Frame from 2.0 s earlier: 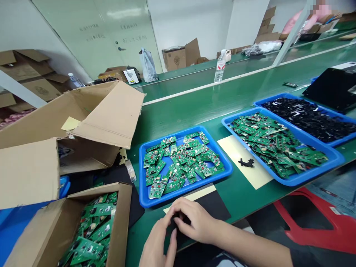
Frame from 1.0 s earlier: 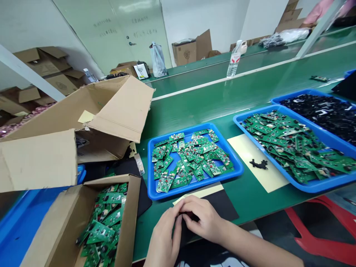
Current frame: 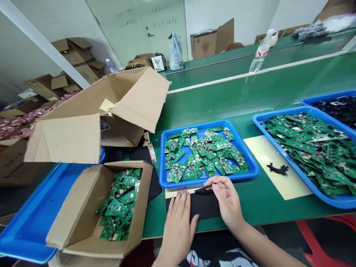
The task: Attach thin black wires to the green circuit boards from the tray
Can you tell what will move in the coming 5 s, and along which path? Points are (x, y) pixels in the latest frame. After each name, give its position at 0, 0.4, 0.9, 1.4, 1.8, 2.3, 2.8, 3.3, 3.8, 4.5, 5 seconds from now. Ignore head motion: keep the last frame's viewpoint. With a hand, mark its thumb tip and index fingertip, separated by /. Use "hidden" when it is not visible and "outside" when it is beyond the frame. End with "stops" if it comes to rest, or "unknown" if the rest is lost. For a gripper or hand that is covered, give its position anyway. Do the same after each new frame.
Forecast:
thin black strip: (202, 188) (235, 175) (263, 142) (229, 140) (223, 141) (208, 144) (207, 148) stops
green circuit board: hidden hidden hidden hidden (193, 140) (203, 155) (204, 158) (204, 158) (204, 159) (205, 158) (206, 156)
left hand: (192, 213)/(191, 195) (192, 214)/(192, 192) (198, 204)/(195, 191) (199, 152)/(206, 149) (196, 138)/(200, 138) (208, 148)/(210, 149) (207, 150)/(209, 153) (205, 152)/(209, 153) (206, 152)/(208, 155) (206, 149)/(208, 156) (209, 148)/(208, 157)
right hand: (214, 184)/(213, 185) (266, 162)/(270, 159) (268, 119)/(277, 112) (226, 131)/(227, 126) (219, 137)/(217, 132) (214, 146)/(205, 142) (212, 150)/(206, 132) (211, 151)/(201, 138) (211, 151)/(202, 138) (211, 149)/(204, 138) (211, 146)/(210, 150)

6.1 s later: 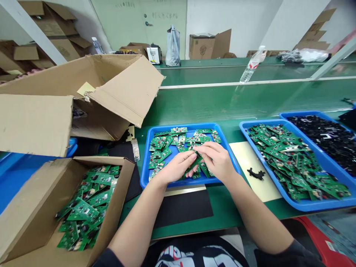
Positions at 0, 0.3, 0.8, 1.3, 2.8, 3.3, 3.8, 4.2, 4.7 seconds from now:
thin black strip: (195, 146) (196, 146) (196, 145) (214, 158) (201, 151) (201, 152) (200, 150) (222, 156) (210, 152)
green circuit board: (194, 161) (193, 155) (188, 148) (183, 146) (199, 153) (199, 157) (199, 162) stops
left hand: (201, 154)/(196, 170) (197, 152)/(195, 164) (191, 151)/(193, 136) (185, 148)/(189, 136) (200, 162)/(202, 146) (201, 162)/(202, 147) (199, 162)/(201, 149) (198, 159)/(199, 147) (197, 156)/(203, 148)
right hand: (201, 151)/(193, 150) (203, 150)/(194, 137) (203, 151)/(196, 150) (240, 136)/(229, 138) (199, 157)/(196, 143) (202, 154)/(201, 142) (202, 151)/(199, 149) (202, 151)/(200, 148) (204, 149)/(202, 151)

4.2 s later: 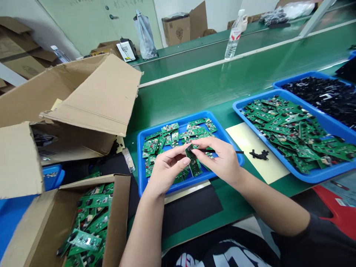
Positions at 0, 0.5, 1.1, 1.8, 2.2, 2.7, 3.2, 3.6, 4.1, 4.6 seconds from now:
thin black strip: (217, 151) (203, 150) (193, 148) (192, 147) (195, 152) (200, 146) (208, 150) (200, 151) (198, 148) (208, 160)
green circuit board: (194, 162) (191, 162) (188, 163) (186, 165) (187, 168) (186, 156) (186, 155) (188, 155) (191, 155) (193, 155)
left hand: (191, 161)/(191, 146) (190, 159)/(195, 147) (188, 158)/(195, 151) (185, 154)/(192, 149) (187, 160)/(194, 155) (194, 159)/(193, 146) (185, 157)/(193, 149) (187, 157)/(196, 151) (184, 155)/(191, 148) (189, 156)/(192, 146)
right hand: (195, 150)/(192, 147) (196, 148)/(194, 151) (200, 144)/(196, 149) (200, 147)/(194, 150) (201, 149)/(194, 153) (204, 149)/(196, 137) (223, 131)/(212, 128) (195, 150)/(191, 148) (194, 153)/(191, 148) (195, 154)/(194, 151)

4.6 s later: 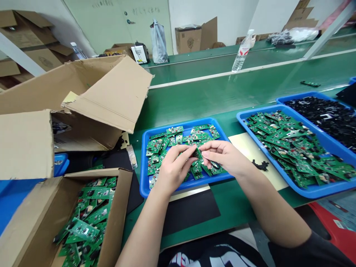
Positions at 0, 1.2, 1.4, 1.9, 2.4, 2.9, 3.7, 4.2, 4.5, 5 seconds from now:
thin black strip: (212, 162) (199, 154) (204, 159) (199, 155) (197, 152) hidden hidden hidden hidden hidden
green circuit board: (199, 156) (195, 154) (196, 154) (195, 157) (195, 155) (196, 154) hidden hidden hidden (204, 167)
left hand: (194, 158)/(198, 148) (192, 154)/(195, 146) (192, 155)/(195, 146) (193, 156)/(195, 149) (196, 157)/(196, 146) (196, 158)/(200, 144) (195, 160)/(201, 150) (195, 161)/(200, 152) (196, 163)/(203, 154) (198, 167)/(207, 161)
right hand: (200, 155)/(199, 153) (198, 155)/(196, 149) (198, 155)/(199, 152) (198, 158)/(199, 157) (197, 156)/(198, 153) (197, 154)/(197, 156) (198, 158)/(200, 164) (197, 159)/(199, 163) (199, 161)/(203, 165) (203, 165)/(207, 168)

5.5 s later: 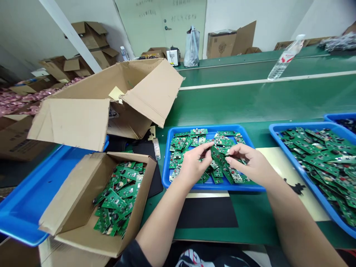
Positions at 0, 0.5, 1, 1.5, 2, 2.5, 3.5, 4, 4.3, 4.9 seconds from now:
thin black strip: hidden hidden hidden hidden hidden hidden hidden (232, 143) (235, 144) (229, 152)
green circuit board: (219, 157) (215, 156) (214, 148) (227, 153) outside hidden hidden hidden hidden hidden
green circuit board: hidden hidden hidden hidden hidden hidden (211, 145) (221, 152) (221, 154) (216, 157)
left hand: (209, 152)/(214, 144) (203, 146)/(206, 140) (204, 143)/(203, 138) (214, 150)/(215, 143) (207, 147)/(208, 141) (210, 161)/(209, 153) (208, 149)/(204, 144) (209, 155)/(219, 156) (210, 158)/(222, 158) (229, 161)/(223, 160)
right hand: (226, 160)/(229, 159) (221, 161)/(224, 154) (220, 152)/(226, 147) (235, 159)/(241, 154) (345, 169)/outside (303, 169)/(309, 165) (219, 154)/(220, 148) (230, 146)/(236, 143) (229, 147)/(237, 143) (222, 156)/(228, 150)

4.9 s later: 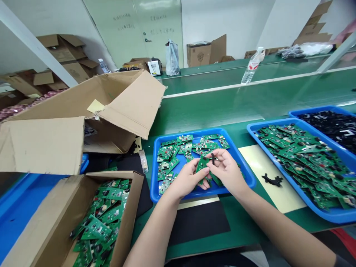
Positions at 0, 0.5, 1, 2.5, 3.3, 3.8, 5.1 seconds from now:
thin black strip: (213, 158) (214, 157) (216, 172) (201, 185) (200, 185) (211, 180) (214, 169)
green circuit board: (202, 165) (193, 159) (190, 161) (194, 162) (192, 163) (196, 165) (197, 168)
left hand: (213, 168)/(209, 167) (203, 159)/(199, 159) (192, 151)/(195, 161) (206, 165)/(198, 167) (202, 164)/(194, 167) (205, 161)/(200, 168) (203, 165)/(202, 168)
right hand: (207, 163)/(213, 156) (213, 161)/(214, 155) (213, 163)/(211, 161) (210, 165)/(200, 162) (213, 162)/(202, 156) (206, 169)/(205, 176) (210, 169)/(214, 177)

